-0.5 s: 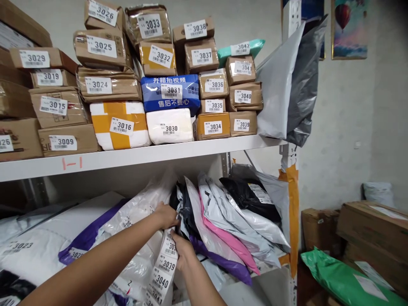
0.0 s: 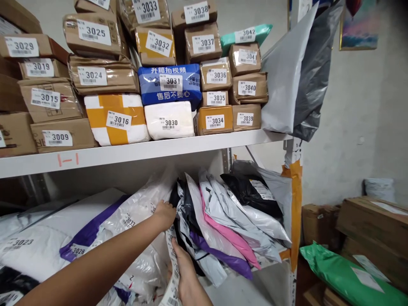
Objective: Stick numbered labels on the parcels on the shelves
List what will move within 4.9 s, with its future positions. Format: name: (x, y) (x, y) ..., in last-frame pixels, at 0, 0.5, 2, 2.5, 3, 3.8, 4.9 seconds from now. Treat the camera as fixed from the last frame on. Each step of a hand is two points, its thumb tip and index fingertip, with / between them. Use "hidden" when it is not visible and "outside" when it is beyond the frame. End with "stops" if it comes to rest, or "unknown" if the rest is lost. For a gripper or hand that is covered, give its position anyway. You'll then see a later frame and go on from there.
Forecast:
strip of numbered labels: (173, 272) (202, 276) (216, 225) (211, 239) (204, 258) (170, 277) (217, 274)
pale grey mailer with printed logos: (198, 251) (185, 229) hidden (190, 214) (199, 219) (193, 243) (193, 243)
purple mailer bag: (223, 258) (223, 258) (213, 204) (211, 212) (230, 249) (230, 249) (235, 249)
dark grey mailer bag: (189, 212) (189, 212) (218, 192) (218, 194) (210, 205) stops
whitish bubble mailer: (207, 225) (207, 225) (241, 214) (238, 214) (219, 219) stops
left hand: (172, 221)/(173, 213) (176, 230)/(178, 235) unknown
right hand: (173, 236)/(167, 242) (199, 265)/(191, 262) (224, 227)/(224, 232) (228, 237)/(223, 235) (207, 245)/(202, 259) (174, 243)/(174, 254) (222, 252)/(217, 253)

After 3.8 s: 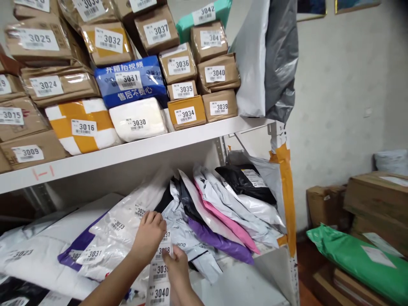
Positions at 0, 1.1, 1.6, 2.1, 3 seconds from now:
strip of numbered labels: (160, 274) (206, 268) (198, 253) (193, 257) (196, 273)
purple mailer bag: (220, 242) (223, 242) (223, 238) (220, 251) (220, 251)
left hand: (164, 226)/(165, 229) (194, 212)/(196, 215) (188, 225)/(196, 207) (193, 224)/(193, 226) (186, 216)/(181, 200)
right hand: (163, 242)/(166, 251) (209, 246)/(206, 247) (199, 227)/(196, 228) (193, 228)/(193, 236) (198, 251)/(206, 266)

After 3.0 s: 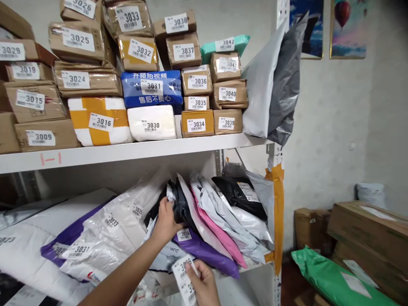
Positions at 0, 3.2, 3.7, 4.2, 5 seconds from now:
strip of numbered labels: (185, 279) (183, 246) (181, 248) (188, 253) (180, 251)
dark grey mailer bag: (181, 208) (185, 197) (184, 195) (183, 202) (181, 195)
left hand: (180, 221)/(177, 204) (188, 207)/(176, 211) (184, 209)/(178, 210) (179, 209)/(179, 205) (185, 210)/(183, 209)
right hand: (189, 257)/(194, 273) (185, 205)/(184, 209) (182, 209)/(183, 210) (183, 219)/(186, 226) unknown

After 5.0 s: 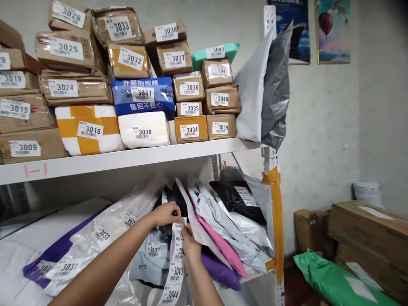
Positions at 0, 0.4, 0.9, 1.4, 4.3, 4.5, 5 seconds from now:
strip of numbered labels: (176, 263) (188, 267) (206, 273) (186, 279) (212, 260) (223, 251) (200, 242)
dark grey mailer bag: (177, 202) (173, 205) (169, 205) (169, 205) hidden hidden hidden
whitish bubble mailer: (199, 225) (199, 225) (182, 224) (180, 217) (209, 221) stops
pink mailer bag: (221, 244) (221, 244) (221, 244) (221, 244) (218, 239) (234, 254) (234, 254)
light grey mailer bag: (224, 225) (224, 225) (224, 225) (224, 225) (229, 215) (223, 213) (227, 209)
left hand: (181, 218)/(179, 218) (179, 219)/(178, 220) (182, 234)/(185, 248) (184, 235)/(184, 238) (198, 216)/(203, 213) (194, 230)/(190, 233) (202, 215)/(196, 219)

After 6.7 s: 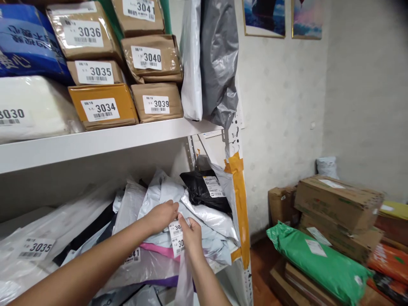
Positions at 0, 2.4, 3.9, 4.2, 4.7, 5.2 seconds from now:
strip of numbered labels: (180, 251) (219, 222) hidden (219, 230) (206, 214) (208, 215)
glossy white mailer bag: (210, 219) hidden (197, 218) stops
black mailer with shipping label: (205, 190) (205, 190) (208, 188) (204, 189) (202, 183) (202, 183)
right hand: (179, 215)/(183, 228) (218, 210)/(216, 208) unknown

